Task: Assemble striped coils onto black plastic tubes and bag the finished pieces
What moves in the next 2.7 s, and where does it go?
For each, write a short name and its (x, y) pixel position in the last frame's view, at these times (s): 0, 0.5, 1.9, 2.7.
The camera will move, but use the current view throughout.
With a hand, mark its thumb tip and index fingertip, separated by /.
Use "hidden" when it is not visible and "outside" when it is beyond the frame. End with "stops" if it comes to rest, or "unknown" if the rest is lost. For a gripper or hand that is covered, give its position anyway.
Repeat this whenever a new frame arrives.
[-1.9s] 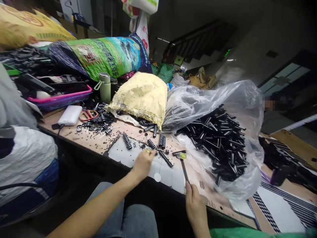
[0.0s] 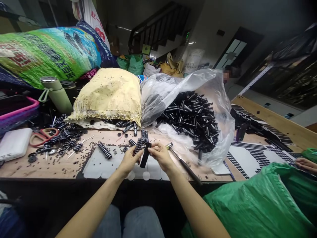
small mallet with yellow-green head: (183, 163) (183, 163) (183, 163) (165, 173)
black plastic tube: (145, 157) (146, 164) stops
black and white striped coil: (138, 148) (136, 154) hidden hidden
left hand: (143, 151)/(142, 152) (143, 156)/(139, 146) (150, 170)/(151, 157) (143, 169)/(147, 161)
right hand: (149, 148)/(150, 146) (141, 181)/(148, 149) (143, 176)/(151, 156) (171, 188)/(169, 191)

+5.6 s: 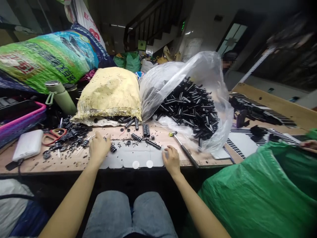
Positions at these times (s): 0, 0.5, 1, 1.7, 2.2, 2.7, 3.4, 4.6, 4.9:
small mallet with yellow-green head: (184, 149) (184, 149) (184, 149) (184, 149) (184, 149) (184, 149) (175, 150) (183, 147) (181, 149)
black and white striped coil: (112, 147) (120, 145) (136, 144) (137, 156) (138, 161) (139, 160) hidden hidden hidden
black plastic tube: (200, 142) (197, 132) (143, 141) (142, 155) (141, 158) (142, 158) (146, 152) hidden hidden
left hand: (110, 137)/(100, 135) (125, 139)/(124, 136) (145, 145)/(142, 150) (140, 143)/(141, 142) (143, 145)/(146, 145) (144, 146)/(147, 147) (138, 156)/(146, 151) unknown
right hand: (165, 152)/(165, 150) (194, 132)/(194, 130) (152, 139)/(150, 135) (136, 175)/(142, 141) (137, 178)/(142, 142) (139, 171)/(145, 143) (178, 160)/(176, 164) (186, 152)/(190, 155) (183, 153)/(187, 152)

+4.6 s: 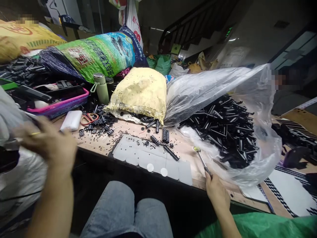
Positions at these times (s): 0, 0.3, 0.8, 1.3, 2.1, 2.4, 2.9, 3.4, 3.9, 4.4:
small mallet with yellow-green head: (205, 167) (202, 168) (204, 170) (206, 173) (206, 173) (206, 173) (196, 165) (188, 159) (176, 164) (155, 167)
black and white striped coil: hidden hidden (151, 142) (156, 146) (152, 160) (150, 162) hidden hidden hidden hidden
black plastic tube: hidden hidden hidden (162, 143) (156, 158) (153, 159) (156, 157) (159, 156) (159, 155) hidden
right hand: (207, 173)/(209, 178) (202, 173)/(207, 173) (179, 125)/(178, 124) (164, 137)/(161, 139) (150, 178)/(159, 143) (150, 172)/(158, 145) unknown

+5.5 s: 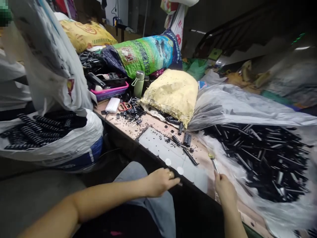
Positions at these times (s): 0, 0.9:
right hand: (215, 171)/(215, 177) (180, 160)/(180, 161)

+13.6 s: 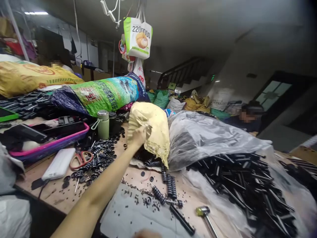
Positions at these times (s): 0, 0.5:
pale yellow woven sack: (150, 131) (143, 128)
left hand: (141, 131)/(142, 131) (134, 146)/(134, 144)

